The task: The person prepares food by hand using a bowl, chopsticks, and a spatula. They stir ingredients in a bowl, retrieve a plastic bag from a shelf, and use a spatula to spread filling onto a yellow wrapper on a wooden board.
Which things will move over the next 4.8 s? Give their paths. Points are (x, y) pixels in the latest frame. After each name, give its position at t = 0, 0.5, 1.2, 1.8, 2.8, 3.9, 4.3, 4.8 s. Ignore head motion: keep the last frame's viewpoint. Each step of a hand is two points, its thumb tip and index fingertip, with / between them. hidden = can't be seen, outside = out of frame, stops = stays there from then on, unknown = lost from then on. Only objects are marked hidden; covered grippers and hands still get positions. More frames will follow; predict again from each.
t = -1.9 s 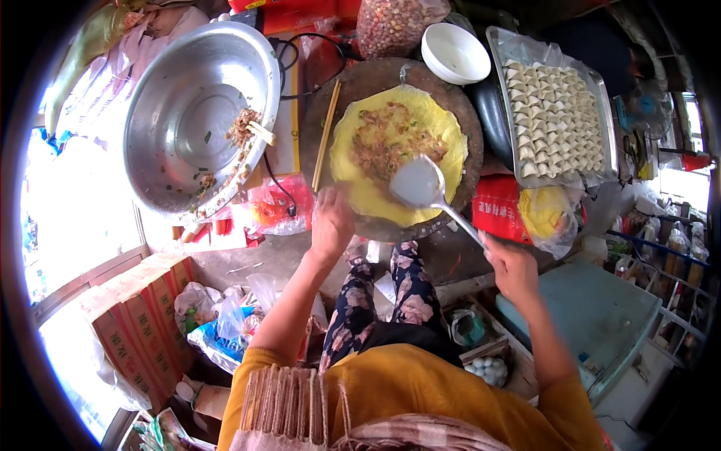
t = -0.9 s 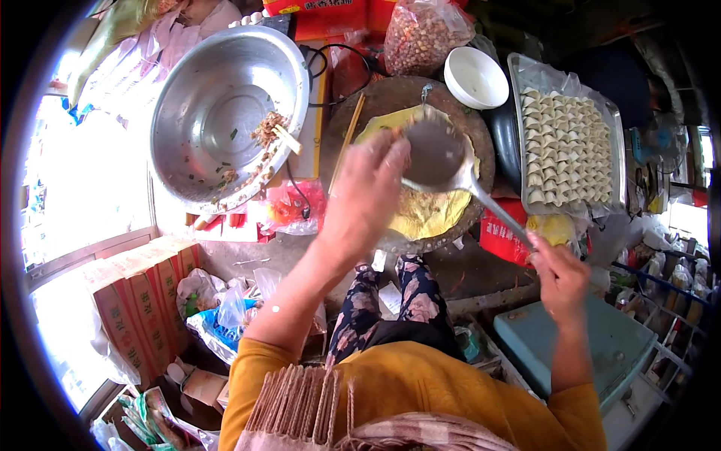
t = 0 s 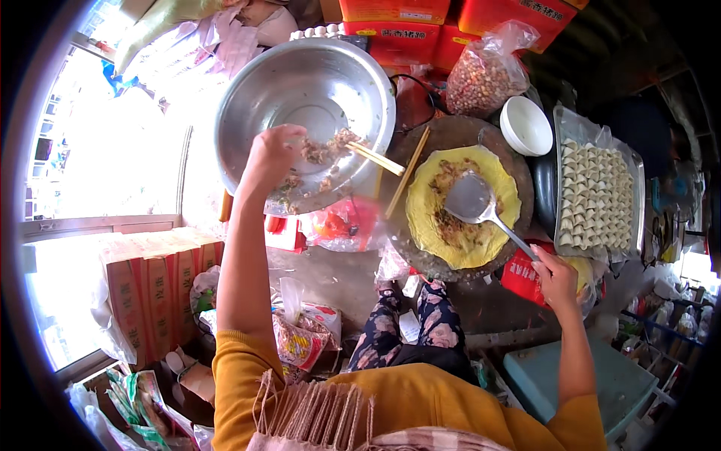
metal spatula: (484, 210) (368, 107) (266, 156) (267, 142) (463, 215) (503, 210) (547, 194) (294, 137)
left hand: (296, 145)/(297, 132) (225, 185)/(213, 175) (255, 200)/(246, 185) (231, 204)/(218, 190) (425, 261)/(430, 242) (422, 254)/(428, 237) (410, 259)/(418, 242) (336, 225)/(341, 220)
right hand: (540, 264)/(535, 247) (516, 161)/(495, 132) (299, 80)/(297, 83) (357, 63)/(346, 57) (526, 265)/(524, 253) (528, 272)/(528, 254) (592, 268)/(590, 245) (345, 82)/(352, 85)

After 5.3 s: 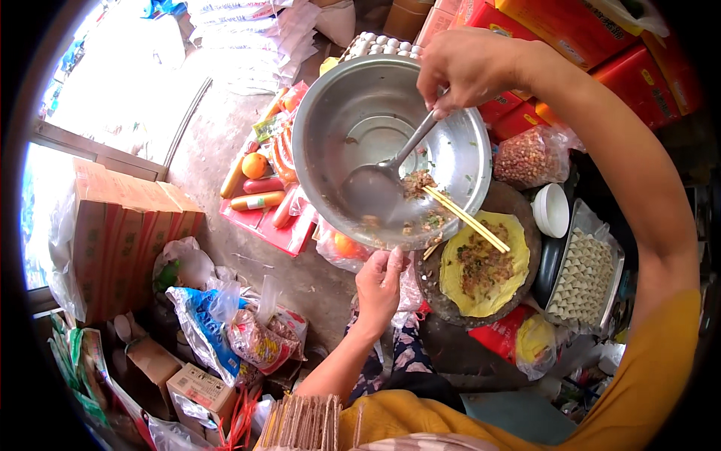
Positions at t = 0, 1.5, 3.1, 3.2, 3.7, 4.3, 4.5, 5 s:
metal spatula: (389, 173) (517, 275) (481, 327) (496, 322) (520, 191) (462, 182) (467, 203) (460, 172)
left hand: (398, 253)/(402, 260) (451, 257)/(463, 249) (413, 296)/(427, 286) (410, 300)/(422, 290) (384, 307)/(392, 294) (381, 177)/(367, 139) (407, 177)/(401, 143) (247, 190)/(247, 169)
right hand: (447, 110)/(442, 101) (524, 323)/(526, 311) (484, 368)/(468, 369) (502, 373)/(481, 373) (558, 253)/(524, 261) (545, 251)/(513, 255) (554, 270)/(520, 272) (545, 236)/(525, 222)

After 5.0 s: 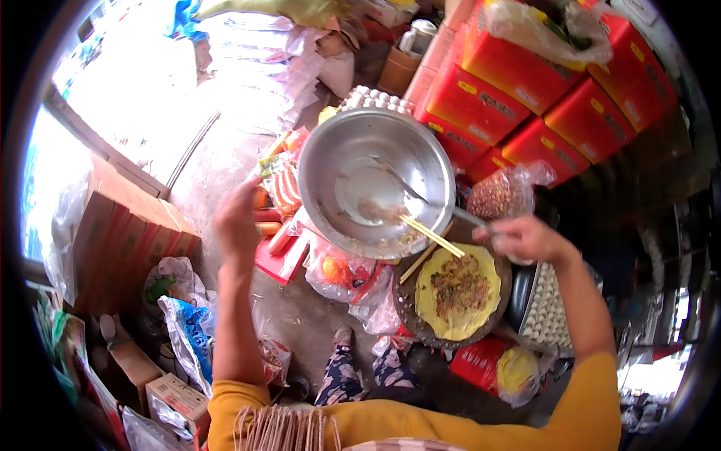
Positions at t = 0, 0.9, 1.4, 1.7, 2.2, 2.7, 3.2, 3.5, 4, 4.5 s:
metal spatula: (419, 196) (400, 179) stops
left hand: (256, 205)/(257, 188) (411, 282)/(406, 280) (433, 289)/(432, 289) (434, 284)/(442, 272) (481, 258)/(480, 241) (494, 242)/(493, 231) (430, 284)/(443, 266) (427, 289)/(439, 267) (447, 273)/(458, 261) (484, 261)/(503, 238)
right hand: (493, 243)/(478, 236) (499, 302)/(501, 301) (480, 295)/(483, 296) (483, 299)/(486, 290) (524, 253)/(520, 252) (506, 232)/(502, 235) (459, 253)/(449, 253) (466, 250)/(459, 252) (523, 239)/(519, 239) (505, 245)/(496, 247)

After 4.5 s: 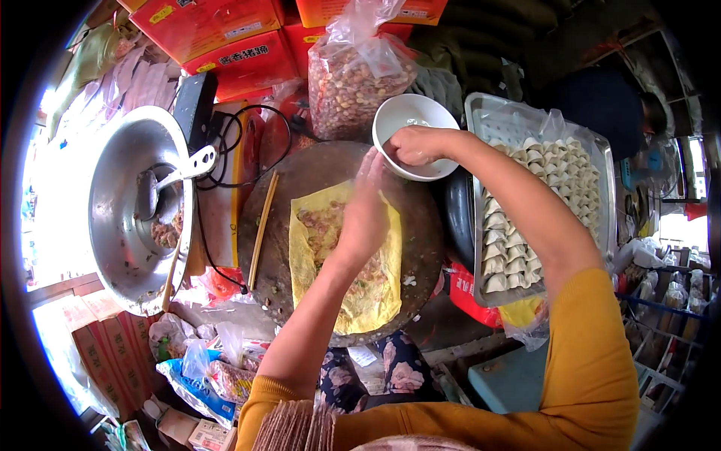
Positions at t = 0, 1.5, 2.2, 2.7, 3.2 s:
left hand: (368, 201)/(382, 152) (303, 269)/(304, 238) stops
right hand: (407, 156)/(397, 163) (438, 142)/(429, 137) (411, 192)/(396, 194) (395, 217)/(382, 193) (421, 247)/(401, 217)

